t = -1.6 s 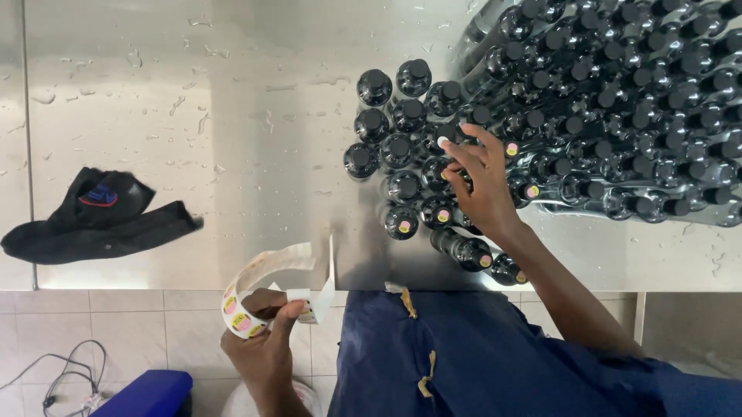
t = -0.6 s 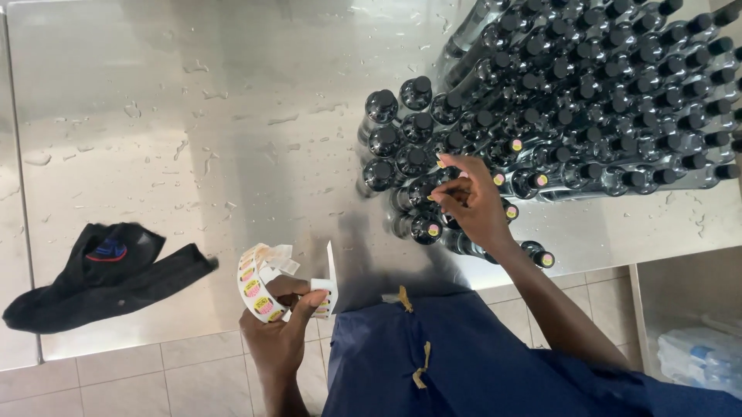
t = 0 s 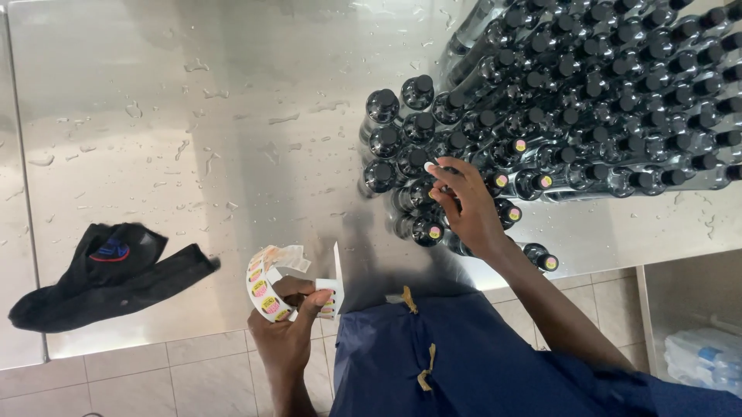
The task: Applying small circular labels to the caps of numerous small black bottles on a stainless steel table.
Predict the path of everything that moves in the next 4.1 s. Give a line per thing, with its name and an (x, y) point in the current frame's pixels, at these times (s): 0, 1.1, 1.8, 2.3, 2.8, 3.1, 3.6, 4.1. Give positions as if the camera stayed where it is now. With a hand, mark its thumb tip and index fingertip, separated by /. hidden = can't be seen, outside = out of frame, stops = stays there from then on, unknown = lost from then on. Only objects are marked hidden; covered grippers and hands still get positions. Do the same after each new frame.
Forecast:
strip of round stickers: (264, 292) (267, 285) (267, 283) (265, 286) (266, 284) (274, 284) (275, 290) (279, 308)
round pink and yellow sticker: (430, 167) (422, 124) (419, 118) (385, 171) stops
left hand: (326, 290)/(316, 291) (327, 284)/(319, 286) (326, 282)/(319, 285) (324, 284)/(315, 286) (323, 282)/(316, 285) (331, 283)/(323, 287) (335, 282)/(323, 280) (336, 309)/(329, 304)
right hand: (438, 191)/(430, 168) (422, 156)/(426, 124) (421, 146)/(421, 120) (385, 172)/(387, 171) (382, 176)/(381, 172) (377, 175)/(377, 168) (344, 293)/(329, 265) (349, 305)/(337, 294)

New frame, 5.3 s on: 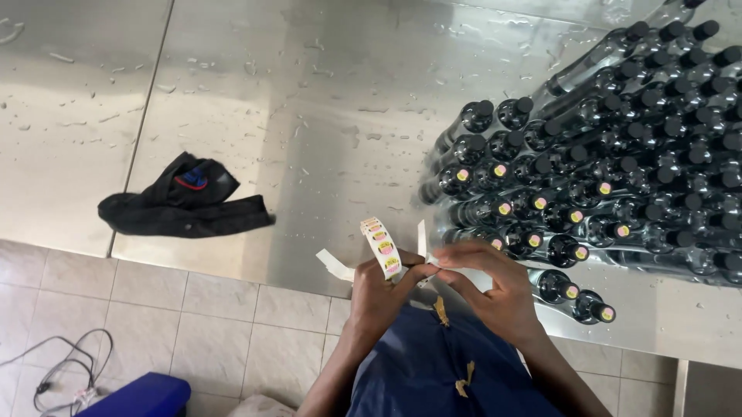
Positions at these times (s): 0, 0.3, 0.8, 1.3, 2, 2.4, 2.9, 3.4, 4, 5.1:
strip of round stickers: (384, 247) (392, 242) (398, 231) (398, 227) (399, 229) (398, 228) (403, 230) (402, 229) (383, 223) (389, 220)
left hand: (437, 267)/(425, 260) (447, 266)/(437, 240) (445, 249)/(438, 244) (448, 248)/(435, 244) (447, 250)/(438, 238) (448, 259)/(431, 250) (443, 254)/(441, 243) (450, 254)/(436, 250) (427, 246)/(418, 245) (430, 245)/(422, 246)
right hand: (441, 272)/(439, 258) (457, 259)/(458, 243) (457, 250)/(457, 238) (462, 256)/(479, 213) (460, 245)/(482, 203) (460, 256)/(490, 207) (465, 247)/(490, 208) (480, 236)/(507, 197) (547, 156)/(572, 123) (580, 146)/(622, 111)

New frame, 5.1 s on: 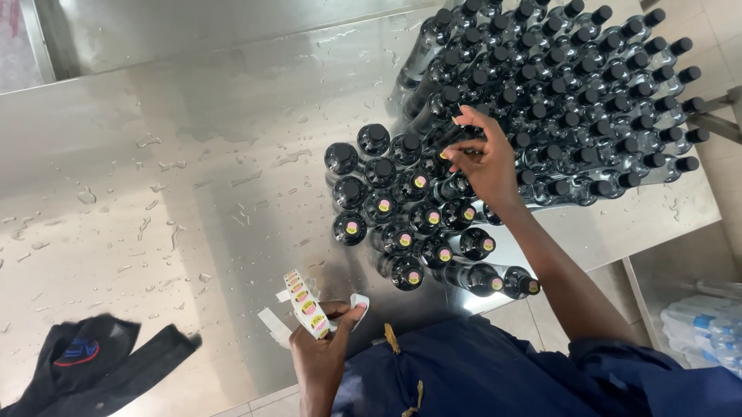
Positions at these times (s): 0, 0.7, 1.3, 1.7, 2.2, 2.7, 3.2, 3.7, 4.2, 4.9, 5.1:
strip of round stickers: (307, 306) (308, 301) (304, 306) (302, 306) (302, 304) (303, 307) (303, 305) (305, 306) (292, 313) (308, 318) (309, 314)
right hand: (447, 151)/(465, 108) (444, 151)/(456, 113) (416, 135)/(427, 96) (413, 138)/(418, 105) (406, 141)/(408, 104) (391, 165)/(387, 161) (389, 165)/(387, 166) (379, 163)/(382, 163) (350, 311)/(339, 289) (363, 307)/(354, 300) (367, 303)/(359, 299)

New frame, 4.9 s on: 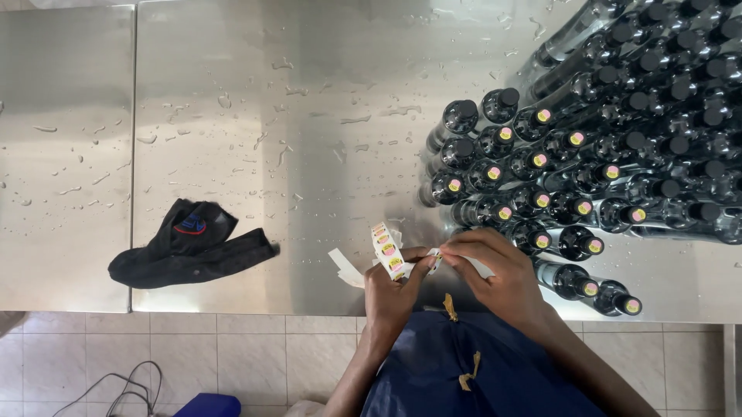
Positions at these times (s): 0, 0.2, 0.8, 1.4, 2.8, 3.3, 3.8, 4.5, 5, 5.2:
strip of round stickers: (388, 251) (388, 250) (398, 248) (402, 244) (403, 241) (403, 242) (408, 241) (378, 238) (385, 233) (386, 235)
left hand: (433, 257)/(427, 249) (434, 255)/(426, 250) (445, 260)/(436, 245) (441, 256)/(442, 249) (450, 256)/(436, 253) (455, 262)/(432, 264) (456, 261)/(439, 258) (420, 250)/(407, 258) (428, 248)/(415, 257) (427, 249)/(415, 260)
right hand: (445, 256)/(440, 247) (453, 253)/(447, 247) (448, 255)/(455, 232) (448, 256)/(452, 238) (458, 254)/(463, 226) (457, 260)/(462, 227) (461, 249)/(466, 215) (460, 141)/(462, 111) (463, 148)/(450, 125) (455, 143)/(463, 103)

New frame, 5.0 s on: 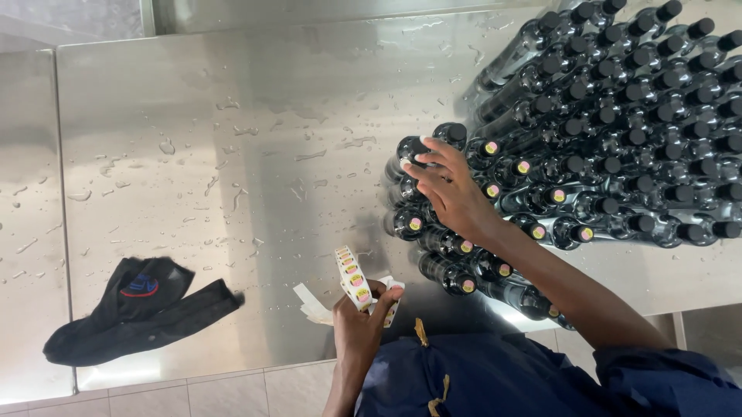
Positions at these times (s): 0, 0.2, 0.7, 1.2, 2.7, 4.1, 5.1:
strip of round stickers: (354, 278) (355, 280) (356, 277) (357, 277) (365, 284) (410, 343) outside
left hand: (398, 289)/(387, 298) (398, 290)/(388, 301) (400, 287)/(388, 295) (399, 285)/(388, 296) (401, 294)/(392, 310) (454, 351)/(442, 353) outside
right hand: (422, 186)/(406, 168) (413, 184)/(416, 144) (422, 140)/(426, 109) (416, 136)/(415, 100) (507, 125)/(507, 113) (592, 157)/(582, 160) outside

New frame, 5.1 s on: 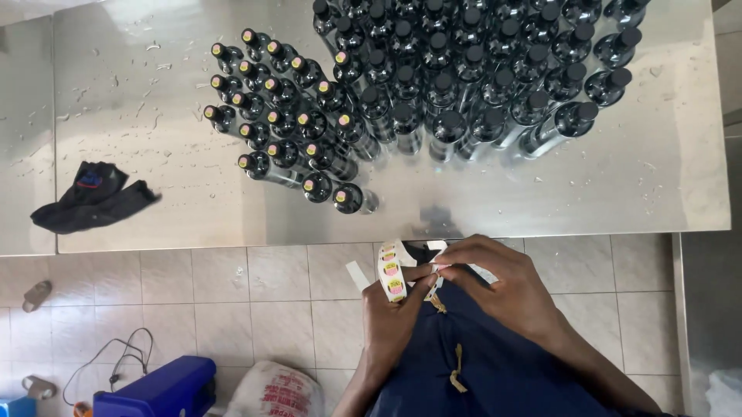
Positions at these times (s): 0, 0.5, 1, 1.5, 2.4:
strip of round stickers: (392, 272) (367, 268) (353, 248) (334, 228) (303, 219)
left hand: (432, 277)/(434, 268) (417, 271)/(413, 274) (402, 257)/(401, 251) (386, 245)/(377, 226) (359, 246)/(338, 254)
right hand: (441, 271)/(436, 260) (421, 278)/(417, 267) (406, 248)/(400, 224) (392, 234)/(388, 187) (347, 237)/(341, 198)

